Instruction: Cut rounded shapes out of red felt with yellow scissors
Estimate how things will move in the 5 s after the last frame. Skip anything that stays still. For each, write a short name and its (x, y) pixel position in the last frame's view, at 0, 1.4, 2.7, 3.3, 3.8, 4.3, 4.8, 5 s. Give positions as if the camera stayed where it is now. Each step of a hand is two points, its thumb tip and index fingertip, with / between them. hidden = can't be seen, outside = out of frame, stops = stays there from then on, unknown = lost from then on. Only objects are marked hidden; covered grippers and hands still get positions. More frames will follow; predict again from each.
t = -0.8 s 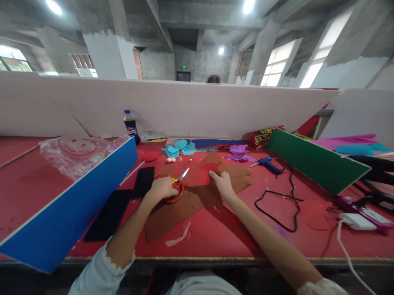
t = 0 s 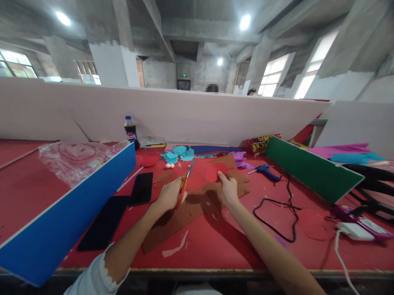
yellow and red scissors: (185, 179) (192, 185) (190, 183) stops
round red felt piece: (215, 172) (214, 175) (213, 175) (212, 175) (209, 176) stops
right hand: (220, 172)/(223, 181) (219, 175)/(224, 186) (216, 176)/(215, 181) (215, 176)/(213, 178) (213, 177)/(215, 184) (213, 177)/(216, 184) stops

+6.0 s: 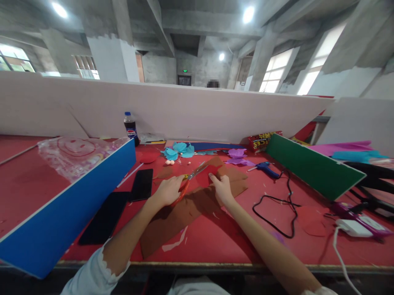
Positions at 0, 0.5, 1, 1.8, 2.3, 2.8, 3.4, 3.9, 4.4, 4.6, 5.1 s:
round red felt piece: (207, 174) (207, 174) (206, 175) (204, 175) (205, 176) (205, 175) (202, 177) (202, 178) (201, 180) stops
left hand: (179, 189)/(186, 177) (181, 189)/(186, 180) (181, 189)/(184, 186) (180, 188)/(186, 178) (181, 189)/(183, 184) (179, 188)/(181, 183) (179, 189)/(184, 177) (181, 189)/(185, 178) (182, 189)/(185, 181) (183, 189)/(183, 184) (181, 189)/(184, 180)

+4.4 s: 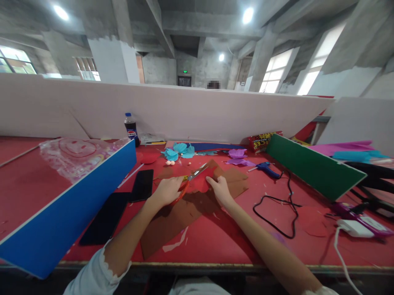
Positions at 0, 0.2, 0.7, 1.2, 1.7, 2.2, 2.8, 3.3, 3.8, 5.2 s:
yellow and red scissors: (188, 179) (188, 180) (188, 180) (188, 179) (188, 179) (188, 179) (188, 178) (189, 178) (179, 182) (176, 182)
left hand: (183, 189)/(185, 182) (183, 189)/(183, 184) (182, 190)/(185, 180) (182, 189)/(186, 178) (183, 189)/(185, 179) (182, 189)/(186, 180) (183, 189)/(186, 179) (184, 188)/(185, 182) (181, 189)/(173, 186) unknown
right hand: (208, 178)/(207, 182) (208, 178)/(206, 180) (207, 179)/(205, 180) (205, 181)/(203, 182) (204, 181)/(204, 183) (205, 181)/(203, 183) (204, 183)/(201, 184) (204, 182)/(202, 183) (204, 182)/(201, 181) (198, 186)/(195, 183)

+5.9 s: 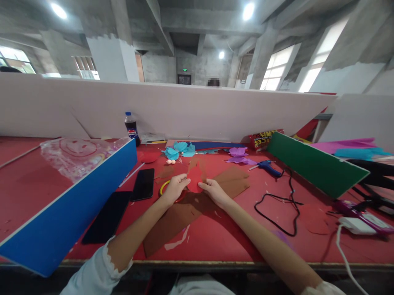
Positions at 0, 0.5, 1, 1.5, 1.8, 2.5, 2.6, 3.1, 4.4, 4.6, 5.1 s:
yellow and red scissors: (175, 182) (175, 182) (175, 182) (175, 182) (175, 182) (175, 182) (175, 182) (182, 182) (183, 170) (187, 173) (189, 177)
round red felt piece: (195, 179) (194, 180) (197, 182) (197, 184) (196, 184) (196, 185) (197, 184) (199, 183) (203, 178) (205, 176) (206, 175)
right hand: (199, 185)/(194, 183) (199, 183)/(195, 184) (200, 183)/(197, 178) (201, 183)/(198, 179) (201, 183)/(198, 179) (201, 182)/(199, 179) (201, 182)/(199, 179) (203, 181)/(201, 178) (208, 175)/(206, 174) (209, 173)/(208, 174) (211, 172)/(210, 173)

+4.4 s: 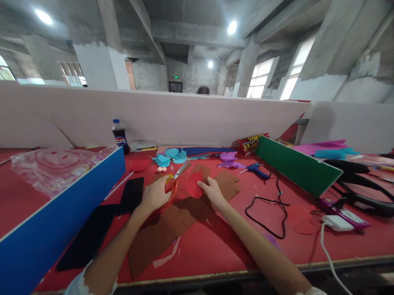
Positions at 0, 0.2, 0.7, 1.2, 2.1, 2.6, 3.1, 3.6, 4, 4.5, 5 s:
yellow and red scissors: (174, 179) (177, 182) (179, 185) stops
left hand: (171, 189)/(171, 179) (174, 193)/(176, 181) (175, 194)/(180, 184) (173, 196)/(178, 186) (173, 200)/(179, 186) (172, 200)/(178, 188) stops

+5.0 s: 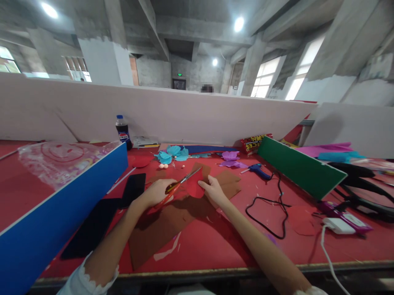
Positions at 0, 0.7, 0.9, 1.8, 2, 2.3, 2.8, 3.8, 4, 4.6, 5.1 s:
yellow and red scissors: (179, 184) (181, 181) (180, 182) (180, 185) (180, 185) (180, 186) (181, 186) (182, 186) (181, 185) (174, 187) (171, 187)
round red felt piece: (196, 184) (197, 185) (196, 186) (194, 190) (194, 191) (195, 192) (196, 191) (197, 192) (196, 192) (198, 190) (202, 190)
left hand: (171, 195)/(179, 185) (176, 194)/(181, 182) (177, 193)/(180, 182) (174, 193)/(178, 186) (175, 193)/(178, 189) (175, 193)/(177, 189) (175, 194)/(179, 187) (174, 194)/(178, 187) (173, 195)/(177, 186) (167, 194)/(171, 190) (165, 194)/(165, 189)
right hand: (199, 182)/(197, 179) (200, 182)/(198, 179) (199, 183)/(197, 180) (197, 187)/(194, 184) (197, 188)/(195, 185) (198, 188)/(195, 186) (199, 188)/(195, 185) (199, 188)/(196, 185) (199, 188)/(195, 184) (201, 187)/(197, 184) (205, 186)/(206, 188)

